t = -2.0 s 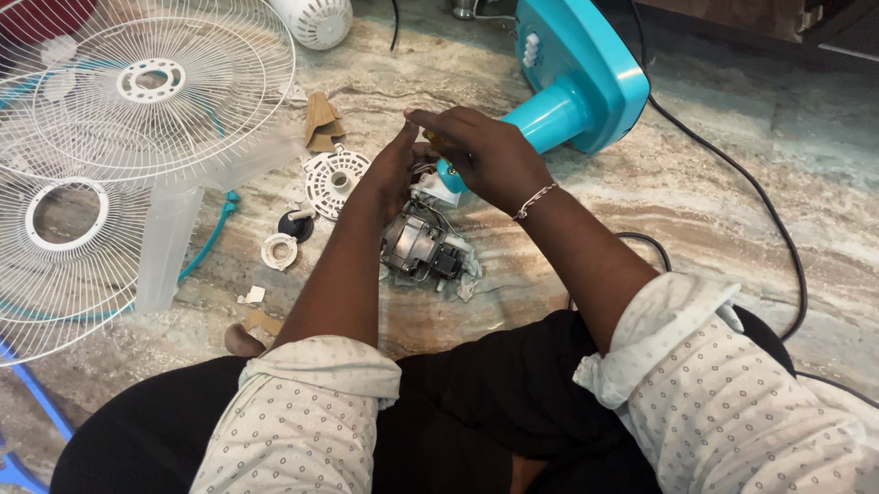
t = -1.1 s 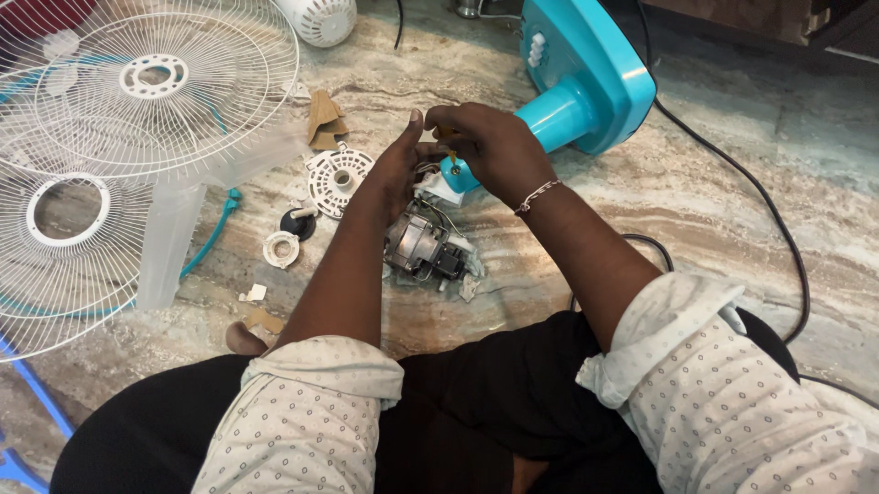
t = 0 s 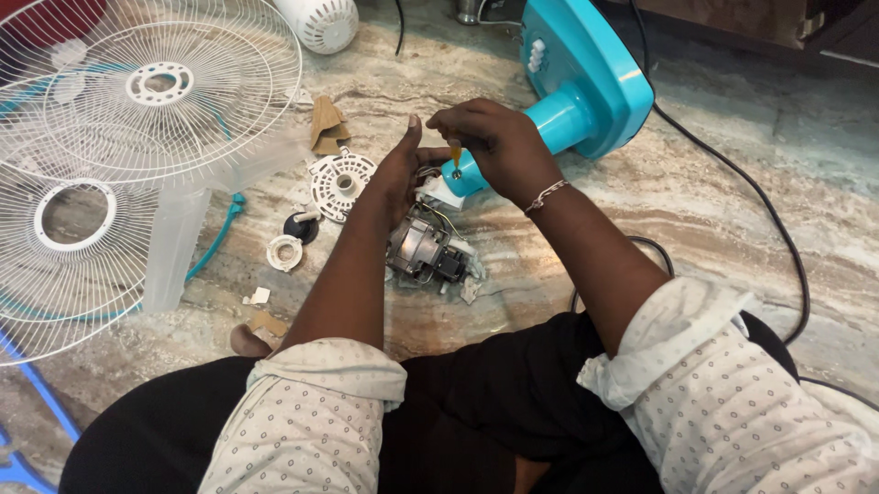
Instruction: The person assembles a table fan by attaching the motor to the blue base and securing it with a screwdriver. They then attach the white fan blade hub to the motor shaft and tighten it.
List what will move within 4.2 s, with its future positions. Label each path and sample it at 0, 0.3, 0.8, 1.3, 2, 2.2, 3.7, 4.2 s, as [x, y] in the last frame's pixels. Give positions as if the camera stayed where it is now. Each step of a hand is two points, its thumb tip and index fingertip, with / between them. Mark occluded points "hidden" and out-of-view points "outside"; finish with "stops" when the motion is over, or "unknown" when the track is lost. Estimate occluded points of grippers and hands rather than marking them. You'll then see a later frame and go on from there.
yellow-handled screwdriver: [455, 150] [457, 150] [465, 150] [512, 199] [481, 196] [479, 195] [497, 216] [497, 216]
turquoise fan base with neck: [580, 93] [580, 93] [580, 93] [580, 93] [580, 93] [580, 93] [587, 96] [623, 106]
metal fan motor: [426, 251] [426, 251] [426, 251] [426, 251] [426, 251] [424, 238] [386, 189] [388, 177]
left hand: [413, 117]/[459, 158] [410, 117]/[457, 157] [438, 135]/[442, 151] [349, 175]/[333, 195] [390, 229]/[351, 236] [398, 244]/[368, 199] [399, 227]/[373, 159] [389, 219]/[386, 139]
right hand: [457, 141]/[433, 121] [455, 139]/[441, 121] [467, 141]/[456, 111] [491, 160]/[490, 138] [481, 204]/[467, 194] [478, 202]/[465, 192] [544, 99]/[530, 125] [585, 104]/[561, 108]

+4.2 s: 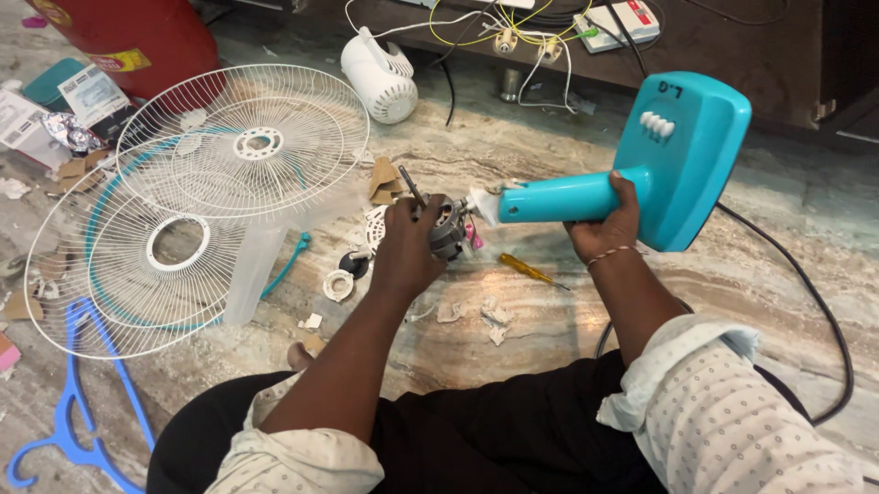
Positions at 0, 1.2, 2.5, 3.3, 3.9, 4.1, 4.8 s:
right hand: [618, 173]/[599, 176] [638, 175]/[603, 184] [519, 199]/[513, 196] [499, 205]/[498, 198] [512, 210]/[510, 203] [513, 206]/[510, 200] [512, 219]/[516, 215]

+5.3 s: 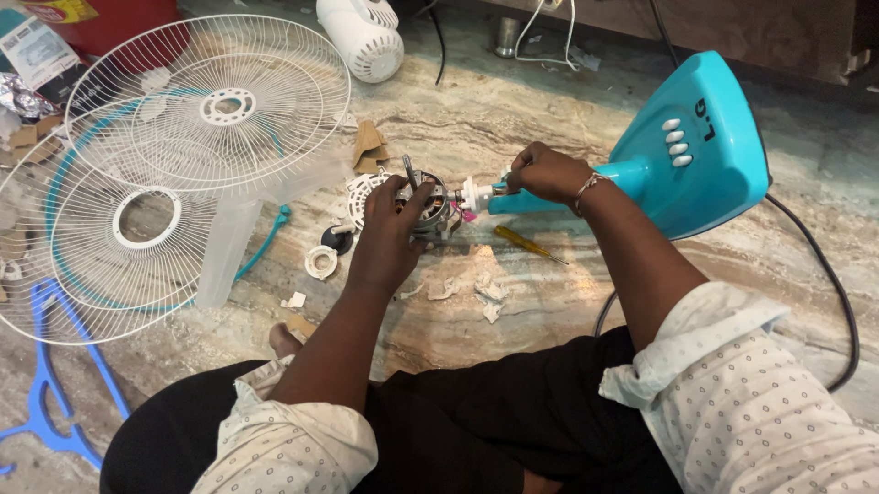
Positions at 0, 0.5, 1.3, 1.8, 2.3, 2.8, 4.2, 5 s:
turquoise fan base with neck: [663, 162] [671, 173] [671, 163] [673, 169] [678, 172] [675, 177] [669, 161] [666, 147]
metal fan motor: [426, 207] [429, 208] [428, 208] [429, 207] [434, 211] [434, 209] [430, 209] [446, 217]
left hand: [421, 248]/[432, 183] [420, 245]/[439, 188] [419, 247]/[435, 187] [418, 245]/[438, 191] [419, 248]/[441, 191] [422, 246]/[441, 190] [410, 230]/[440, 190] [441, 244]/[468, 203]
right hand: [506, 191]/[516, 175] [505, 201]/[512, 172] [517, 174]/[497, 168] [519, 184]/[494, 183] [498, 188]/[509, 181] [500, 187]/[518, 179] [521, 186]/[557, 238] [544, 160]/[535, 168]

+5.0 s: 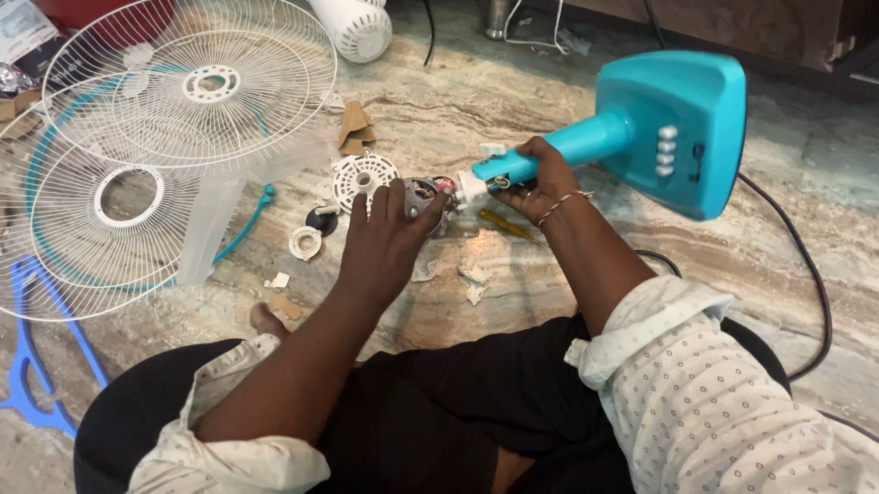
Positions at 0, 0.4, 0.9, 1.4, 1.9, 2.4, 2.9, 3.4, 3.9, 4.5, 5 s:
turquoise fan base with neck: [641, 133] [637, 131] [639, 128] [639, 124] [642, 120] [643, 119] [643, 120] [639, 121] [648, 126] [648, 126] [661, 125]
metal fan motor: [423, 203] [416, 198] [419, 201] [414, 201] [428, 204] [428, 204] [428, 204] [433, 206] [440, 200] [454, 202] [449, 193]
left hand: [417, 230]/[442, 189] [422, 245]/[452, 204] [430, 272]/[423, 256] [507, 165]/[479, 160] [523, 160]/[487, 162] [515, 156]/[490, 160] [508, 155]/[489, 153] [478, 190]/[462, 165] [441, 222]/[441, 171] [454, 214]/[454, 170] [448, 207]/[455, 159]
right hand: [522, 147]/[515, 155] [526, 144]/[516, 150] [531, 134]/[520, 144] [532, 133]/[520, 146] [534, 130]/[524, 143] [537, 128]/[525, 140] [539, 126]/[521, 143] [536, 127]/[523, 141] [516, 180]/[523, 184] [475, 232]/[468, 205] [462, 238]/[445, 202]

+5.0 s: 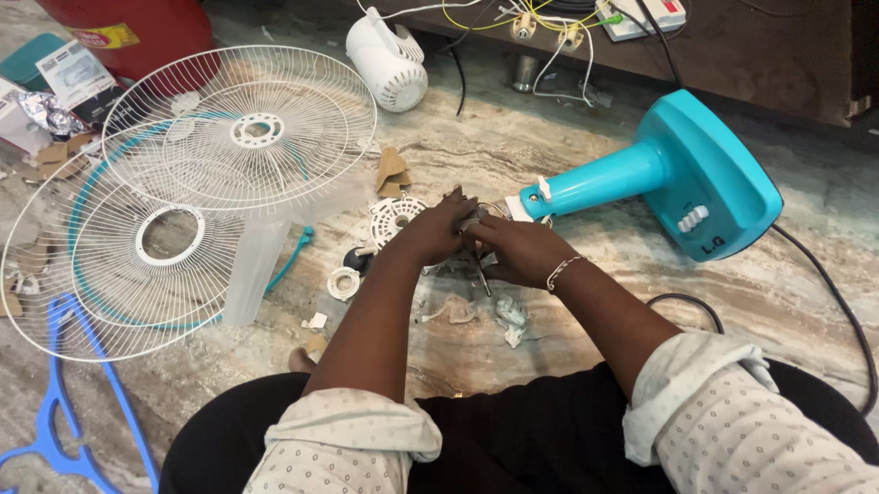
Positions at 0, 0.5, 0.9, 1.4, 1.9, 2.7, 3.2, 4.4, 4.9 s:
turquoise fan base with neck: [676, 173] [671, 165] [662, 150] [662, 152] [659, 154] [671, 179] [675, 182] [665, 181] [665, 181]
metal fan motor: [470, 231] [462, 226] [453, 220] [454, 214] [450, 209] [446, 209] [444, 204] stops
left hand: [467, 244]/[474, 198] [464, 210]/[458, 202] [445, 200]/[442, 193] [472, 240]/[438, 172] [460, 240]/[437, 176] [451, 243]/[440, 177] [448, 240]/[438, 175] [448, 239]/[419, 171] [398, 248]/[394, 216]
right hand: [484, 276]/[469, 241] [483, 248]/[470, 235] [469, 221]/[463, 210] [461, 209]/[459, 196] [520, 219]/[510, 154] [551, 208]/[534, 175] [556, 218]/[534, 192] [440, 238]/[446, 180] [442, 229]/[448, 175]

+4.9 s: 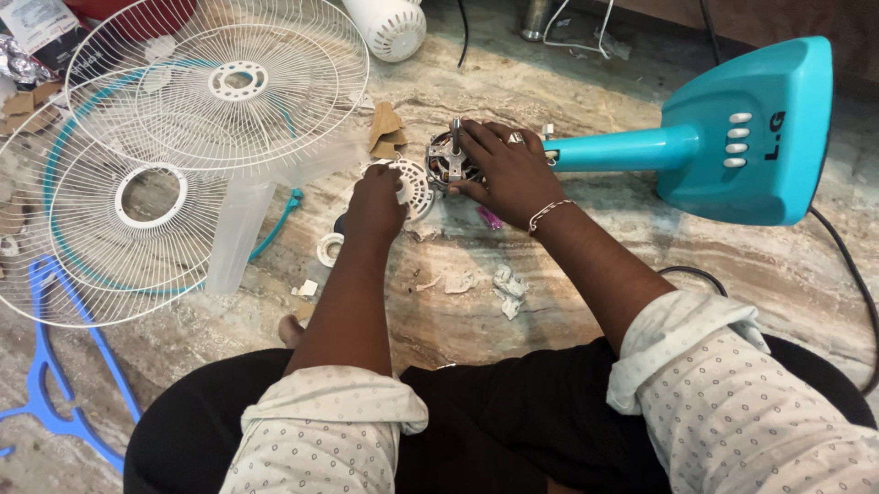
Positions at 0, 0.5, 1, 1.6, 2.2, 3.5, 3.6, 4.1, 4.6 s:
round white slotted motor cover: [404, 188] [400, 186] [391, 178] [387, 163] [384, 154] [432, 74] [443, 71] [478, 90] [487, 94]
left hand: [406, 209]/[401, 174] [396, 199]/[393, 175] [400, 183]/[359, 164] [370, 172]/[361, 155] [352, 153]/[352, 150] [433, 123]/[431, 109] [435, 125]/[436, 114] [418, 109]/[440, 125] [458, 175]/[442, 130]
right hand: [454, 189]/[462, 129] [454, 190]/[462, 131] [453, 190]/[459, 130] [453, 191]/[460, 129] [455, 190]/[463, 125] [467, 147]/[486, 88] [468, 143]/[484, 98] [487, 117]/[486, 101] [503, 115]/[507, 85]

